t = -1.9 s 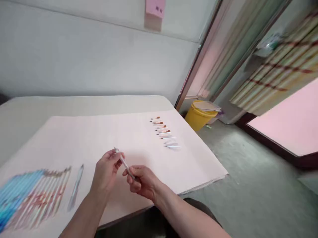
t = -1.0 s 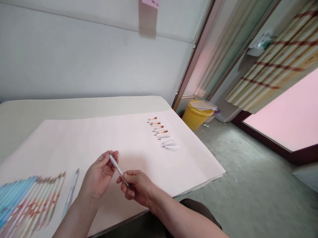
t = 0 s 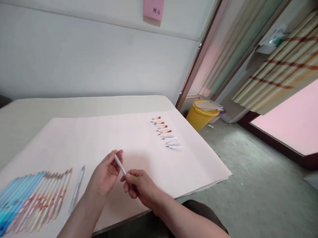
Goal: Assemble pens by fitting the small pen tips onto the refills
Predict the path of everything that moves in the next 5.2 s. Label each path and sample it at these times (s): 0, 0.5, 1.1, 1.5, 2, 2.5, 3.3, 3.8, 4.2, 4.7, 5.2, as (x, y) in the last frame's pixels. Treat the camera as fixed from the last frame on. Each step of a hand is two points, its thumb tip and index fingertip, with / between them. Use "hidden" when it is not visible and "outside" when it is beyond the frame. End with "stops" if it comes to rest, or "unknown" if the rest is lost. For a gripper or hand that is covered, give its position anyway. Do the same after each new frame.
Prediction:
light blue patterned pen: (122, 169) (123, 171) (82, 191) (81, 190) stops
left hand: (115, 154)/(115, 152) (116, 155)/(116, 155) (95, 170)/(91, 168) (105, 166)/(103, 167) (132, 175)/(129, 163) (129, 176)/(127, 161) (130, 176)/(126, 162) stops
right hand: (126, 173)/(123, 181) (127, 175)/(122, 181) (130, 171)/(127, 176) (128, 174)/(126, 178) (139, 165)/(137, 159) (137, 167)/(139, 156) (136, 167)/(138, 157) stops

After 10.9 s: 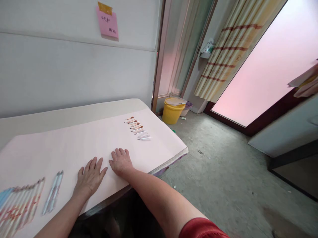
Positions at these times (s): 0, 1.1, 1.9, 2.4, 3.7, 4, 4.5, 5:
small pale pen tip: hidden hidden hidden hidden hidden (138, 136) (142, 138) (122, 151)
left hand: (105, 168)/(101, 159) (105, 169)/(101, 160) (105, 169)/(101, 160) (105, 170)/(101, 160) (108, 145)/(108, 146) (101, 147)/(100, 146) (123, 150)/(125, 151) (124, 150)/(123, 151)
right hand: (110, 161)/(113, 154) (110, 161)/(113, 154) (110, 161)/(113, 155) (110, 160)/(113, 154) (137, 133)/(136, 133) (149, 138)/(148, 138) (148, 140)/(146, 140) (123, 153)/(124, 153)

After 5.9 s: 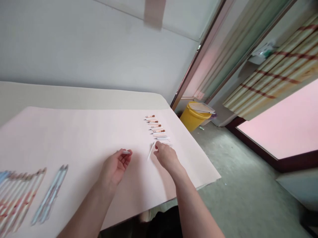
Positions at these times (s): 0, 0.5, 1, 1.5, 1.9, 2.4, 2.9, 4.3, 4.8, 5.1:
small pale pen tip: (126, 152) (122, 152) (111, 147) (109, 146) (109, 146) (120, 146) (117, 147) (108, 146) (113, 146) (114, 144)
thin white pen refill: (151, 151) (136, 148) (127, 155) (127, 156) (126, 156) (129, 154) (127, 154) (122, 151) hidden hidden
pale translucent pen barrel: (166, 142) (166, 142) (166, 142) (166, 142) (166, 142) (166, 142) (166, 142) (137, 155) (133, 153) (134, 153)
left hand: (124, 151)/(123, 151) (120, 150)/(120, 150) (110, 146)/(110, 146) (110, 143)/(110, 144) (110, 142)/(110, 144) (126, 146)/(126, 148) (124, 147)/(124, 149) (114, 144)/(114, 145) (120, 144)/(120, 145) (120, 144)/(121, 145)
right hand: (157, 152)/(157, 149) (141, 151)/(140, 151) (137, 159)/(134, 162) (138, 159)/(135, 163) (138, 160)/(135, 164) (134, 156)/(134, 161) (133, 156)/(132, 160) (141, 156)/(139, 159) stops

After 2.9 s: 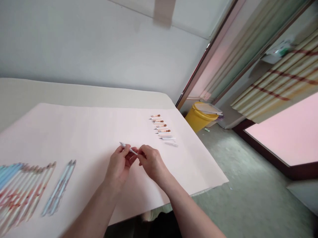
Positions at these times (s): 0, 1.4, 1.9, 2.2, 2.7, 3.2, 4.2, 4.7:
small pale pen tip: (124, 145) (115, 143) (120, 144) stops
thin white pen refill: (134, 153) (128, 149) hidden hidden hidden hidden hidden hidden
pale translucent pen barrel: (171, 144) (143, 154) (140, 152) (140, 152) (138, 149) stops
left hand: (131, 145)/(131, 147) (122, 142)/(121, 143) (127, 143)/(127, 143) stops
right hand: (140, 155)/(139, 159) (148, 155)/(145, 158) (146, 154)/(143, 157) (147, 153)/(143, 157) (146, 151)/(141, 153) (145, 151)/(142, 150) (143, 152)/(144, 153) (144, 152)/(142, 153)

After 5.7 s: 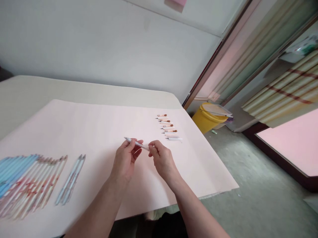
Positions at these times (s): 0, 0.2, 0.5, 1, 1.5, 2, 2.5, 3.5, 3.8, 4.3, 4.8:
small pale pen tip: (128, 139) (128, 140) (129, 139) (128, 138) (127, 139) (128, 136) (125, 136) (83, 156) (84, 156) (84, 157) (84, 159)
pale translucent pen barrel: (146, 147) (146, 148) (147, 149) (145, 148) (144, 148) (143, 152) (137, 152) (68, 188) (70, 188) (72, 187) (74, 187)
left hand: (135, 140)/(136, 141) (135, 139)/(136, 141) (135, 140)/(137, 140) (134, 139)/(135, 140) (134, 139)/(135, 140) (134, 138)/(135, 140) (133, 138)/(134, 140) (82, 163)/(83, 162) (81, 165)/(82, 163) (110, 152)/(105, 158) (146, 149)/(145, 153)
right hand: (152, 146)/(148, 148) (149, 150)/(148, 147) (147, 151)/(149, 147) (146, 152)/(145, 148) (146, 154)/(146, 150) (145, 150)/(142, 156) (142, 156)/(140, 156) (147, 153)/(147, 152) (150, 151)/(150, 152) (150, 152)/(152, 153) (184, 143)/(181, 138)

